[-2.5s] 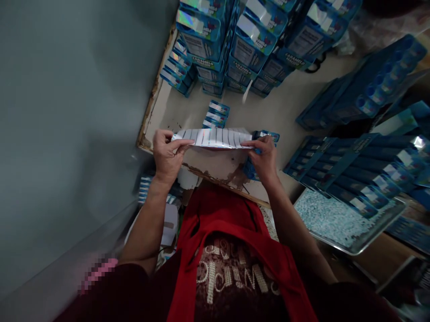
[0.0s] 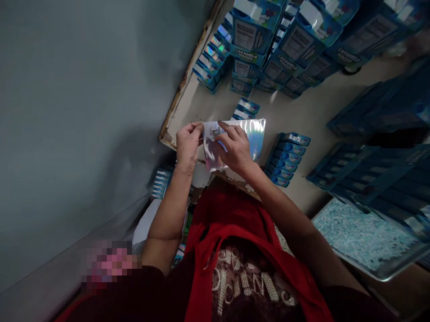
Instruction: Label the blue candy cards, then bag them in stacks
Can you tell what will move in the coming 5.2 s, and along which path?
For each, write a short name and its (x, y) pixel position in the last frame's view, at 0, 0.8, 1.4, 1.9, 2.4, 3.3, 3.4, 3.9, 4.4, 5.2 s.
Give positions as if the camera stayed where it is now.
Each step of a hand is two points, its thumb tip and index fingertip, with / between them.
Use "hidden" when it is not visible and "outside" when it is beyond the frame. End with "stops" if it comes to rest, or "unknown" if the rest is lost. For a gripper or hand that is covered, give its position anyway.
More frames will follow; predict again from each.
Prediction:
holographic sticker sheet: (234, 142) (236, 132) (236, 132) (236, 132) (232, 129) (232, 135) (233, 137) (235, 133) (209, 128) (202, 120)
holographic label strip: hidden (292, 171) (289, 148) stops
holographic label strip: hidden hidden hidden hidden hidden hidden hidden (204, 145) (220, 133) (234, 143)
left hand: (204, 122)/(202, 124) (287, 168)/(276, 152) (284, 143)/(279, 148) (285, 146)/(284, 135) (202, 135)/(196, 135) (205, 140)/(203, 140) (206, 141)/(203, 140) (205, 137)/(203, 135) (189, 117)/(177, 111) (228, 137)/(220, 144)
right hand: (216, 141)/(215, 142) (296, 170)/(294, 173) (298, 148)/(292, 151) (304, 145)/(314, 149) (232, 133)/(228, 128) (207, 136)/(206, 138) (207, 137)/(207, 139) (203, 144)/(214, 145) (223, 142)/(234, 147) (246, 144)/(249, 149)

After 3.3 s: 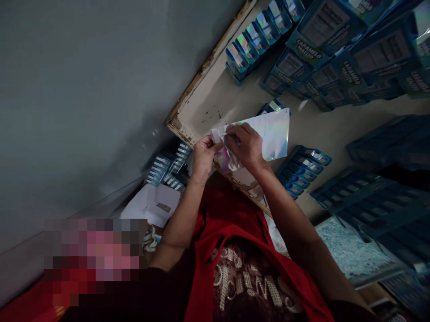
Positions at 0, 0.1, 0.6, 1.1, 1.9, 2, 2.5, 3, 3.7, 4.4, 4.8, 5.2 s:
holographic sticker sheet: (253, 139) (252, 141) (256, 138) (228, 125) (221, 114) stops
holographic label strip: hidden hidden (226, 147) (254, 140) (269, 154) (269, 154) (268, 156) (274, 160) (281, 168) (311, 177) (303, 172) (302, 171)
left hand: (227, 141)/(221, 138) (227, 141)/(222, 138) (226, 136)/(224, 133) (214, 110)/(200, 100) (259, 145)/(245, 150) (259, 147)/(246, 151) (265, 157)/(253, 160) (272, 159)/(257, 161) (281, 167)/(267, 166) (309, 171)/(296, 175) (298, 168)/(289, 173) (297, 167)/(289, 170)
right hand: (228, 135)/(226, 137) (228, 136)/(226, 139) (225, 146)/(237, 149) (258, 153)/(261, 158) (278, 158)/(277, 163) (273, 157)/(271, 159) (268, 156)/(263, 154) (276, 162)/(277, 152) (281, 170)/(278, 171) (314, 181)/(308, 182) (308, 175)/(303, 179) (307, 174)/(304, 177)

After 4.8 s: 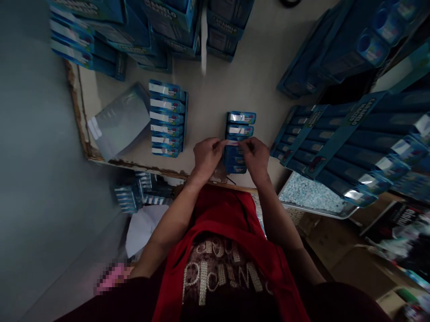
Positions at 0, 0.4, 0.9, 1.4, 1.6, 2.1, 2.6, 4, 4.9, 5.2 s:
holographic sticker sheet: (120, 123) (120, 123) (120, 123) (120, 123) (120, 123) (120, 123) (120, 123) (120, 123) (120, 123) (139, 122)
left hand: (227, 140)/(224, 148) (227, 138)/(225, 144) (227, 137)/(222, 138) (236, 119)/(240, 106) (234, 123)/(241, 113) (235, 125)/(240, 114) (239, 117)/(240, 111) (240, 114)/(237, 111) (124, 111)/(122, 104) (115, 126)/(76, 116)
right hand: (240, 142)/(241, 147) (241, 140)/(242, 145) (242, 138)/(254, 138) (249, 120)/(243, 116) (247, 120)/(242, 116) (245, 119)/(243, 116) (245, 118)/(243, 116) (231, 132)/(239, 118) (223, 120)/(229, 115) (145, 160)/(146, 158)

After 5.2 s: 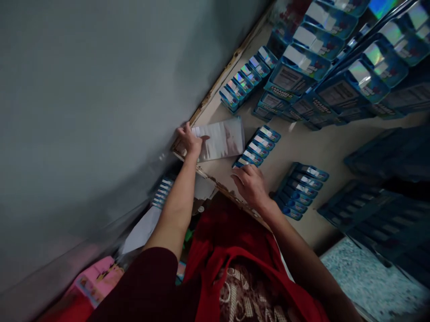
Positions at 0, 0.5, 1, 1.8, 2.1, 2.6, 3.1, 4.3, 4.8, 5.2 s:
holographic label strip: hidden hidden hidden (208, 160) (241, 178) (296, 205) (295, 196) (299, 197) stops
holographic label strip: hidden hidden hidden hidden (245, 195) (295, 226) hidden (293, 207) (289, 204) (294, 205)
left hand: (206, 137)/(189, 123) (209, 138)/(200, 128) (189, 138)/(189, 138) (189, 133)/(182, 133) (232, 167)/(232, 162) (295, 201)/(283, 198) (295, 192)/(285, 191) (294, 205)/(281, 205) (287, 199)/(278, 200) (275, 194)/(269, 191)
right hand: (234, 174)/(232, 173) (223, 148)/(220, 144) (197, 128)/(193, 132) (215, 165)/(214, 165) (249, 182)/(249, 181) (305, 207)/(298, 208) (303, 197)/(299, 200) (303, 208)/(311, 212) (301, 205)/(308, 208) (306, 209)/(308, 210)

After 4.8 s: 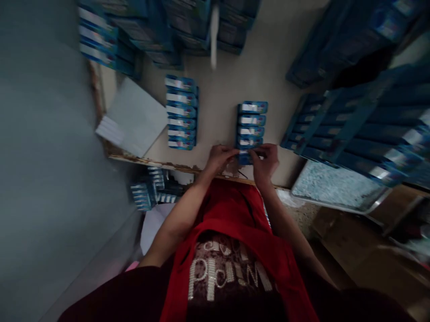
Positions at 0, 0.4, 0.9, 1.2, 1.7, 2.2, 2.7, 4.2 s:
holographic sticker sheet: (132, 118) (132, 118) (147, 119) (138, 129) (143, 132) (137, 129) stops
holographic label strip: hidden hidden hidden hidden hidden (152, 155) (231, 169) (246, 160)
holographic label strip: hidden hidden hidden hidden hidden (163, 172) (237, 191) (260, 176)
left hand: (241, 149)/(235, 153) (219, 151)/(215, 151) (123, 129)/(118, 125) (115, 133)/(114, 129) (122, 138)/(120, 136) (139, 158)/(154, 150) (225, 166)/(221, 163) (233, 151)/(229, 147)
right hand: (253, 149)/(262, 149) (259, 150)/(265, 150) (174, 154)/(173, 152) (110, 133)/(101, 125) (136, 147)/(134, 145) (153, 160)/(164, 159) (238, 169)/(239, 171) (253, 161)/(258, 154)

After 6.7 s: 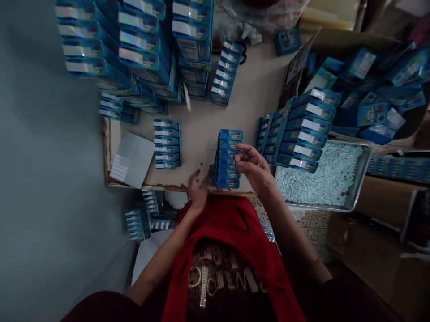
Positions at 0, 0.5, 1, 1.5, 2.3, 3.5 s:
holographic sticker sheet: (132, 160) (132, 160) (132, 160) (132, 160) (136, 154) (124, 167)
holographic label strip: hidden (227, 157) (223, 135) (222, 131) (215, 134) (215, 134)
left hand: (210, 176)/(203, 168) (227, 152)/(223, 152) (219, 131)/(217, 136) (220, 130)/(217, 133) (127, 156)/(110, 151) (102, 160)/(103, 152)
right hand: (238, 162)/(236, 147) (232, 160)/(229, 147) (232, 131)/(242, 132) (232, 131)/(239, 129) (199, 139)/(203, 137) (119, 158)/(99, 148)

